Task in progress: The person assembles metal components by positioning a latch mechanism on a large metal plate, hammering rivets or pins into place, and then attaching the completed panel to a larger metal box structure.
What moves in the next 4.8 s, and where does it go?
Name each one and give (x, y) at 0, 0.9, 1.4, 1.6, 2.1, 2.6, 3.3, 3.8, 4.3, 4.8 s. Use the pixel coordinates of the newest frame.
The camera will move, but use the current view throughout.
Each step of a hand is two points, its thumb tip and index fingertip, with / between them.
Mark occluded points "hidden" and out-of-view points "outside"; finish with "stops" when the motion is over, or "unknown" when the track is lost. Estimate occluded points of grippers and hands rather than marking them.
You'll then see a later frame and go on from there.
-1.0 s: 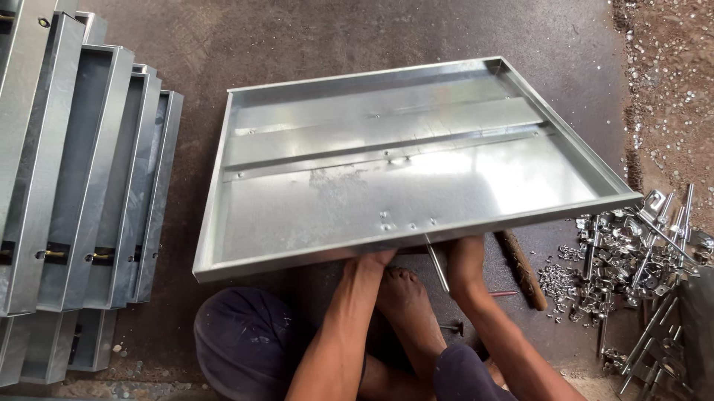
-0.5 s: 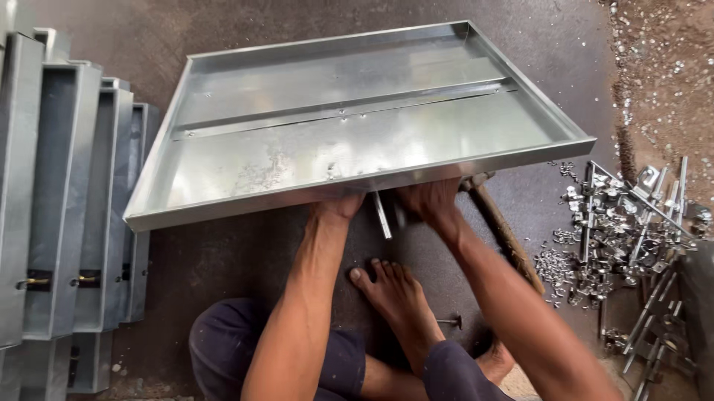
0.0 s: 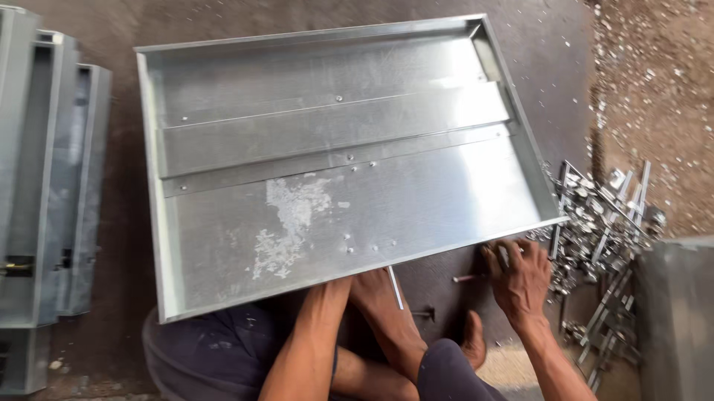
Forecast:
galvanized metal panel with latch rod: (340, 162) (339, 147) (343, 147) (346, 151) (352, 146) (362, 164) (379, 148) (381, 146) (402, 141) (393, 140)
wooden-handled ball-peen hammer: (513, 263) (460, 230) (452, 192) (442, 196) (620, 290) (497, 187) (511, 181) (511, 181) (464, 213) (449, 211)
left hand: (328, 202)/(346, 194) (327, 203)/(344, 195) (329, 201)/(345, 193) (332, 197)/(347, 189) (338, 198)/(352, 189) (354, 195)/(367, 187) (361, 194)/(371, 185) (396, 250)/(392, 231) (370, 250)/(418, 207) (381, 252)/(418, 207)
right hand: (488, 249)/(506, 238) (481, 293)/(469, 291) (457, 257)/(459, 273) (465, 250)/(467, 273) (496, 265)/(486, 272) (475, 264)/(491, 251) (476, 248)/(490, 239) (476, 245)/(492, 235) (482, 269)/(482, 284) (468, 258)/(465, 281)

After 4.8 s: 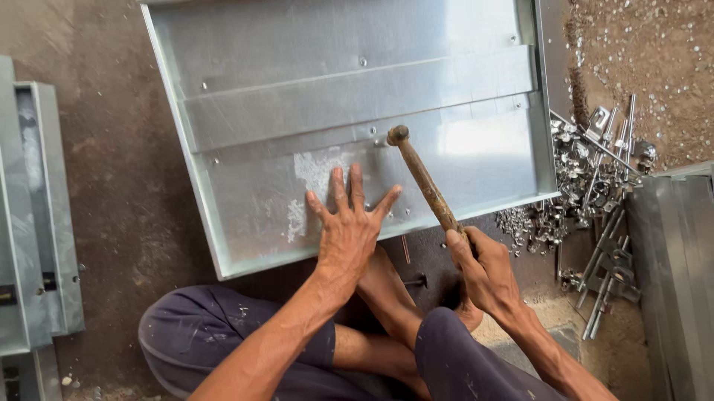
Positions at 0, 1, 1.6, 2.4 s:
galvanized metal panel with latch rod: (363, 120) (368, 120) (366, 99) (358, 294)
wooden-handled ball-peen hammer: (428, 187) (475, 142) (425, 168) (512, 400)
left hand: (367, 237)/(398, 187) (354, 231)/(397, 181) (353, 226)/(398, 174) (498, 304)/(368, 311)
right hand: (452, 234)/(454, 256) (489, 230)/(469, 240) (457, 235)/(451, 246) (559, 286)/(697, 257)

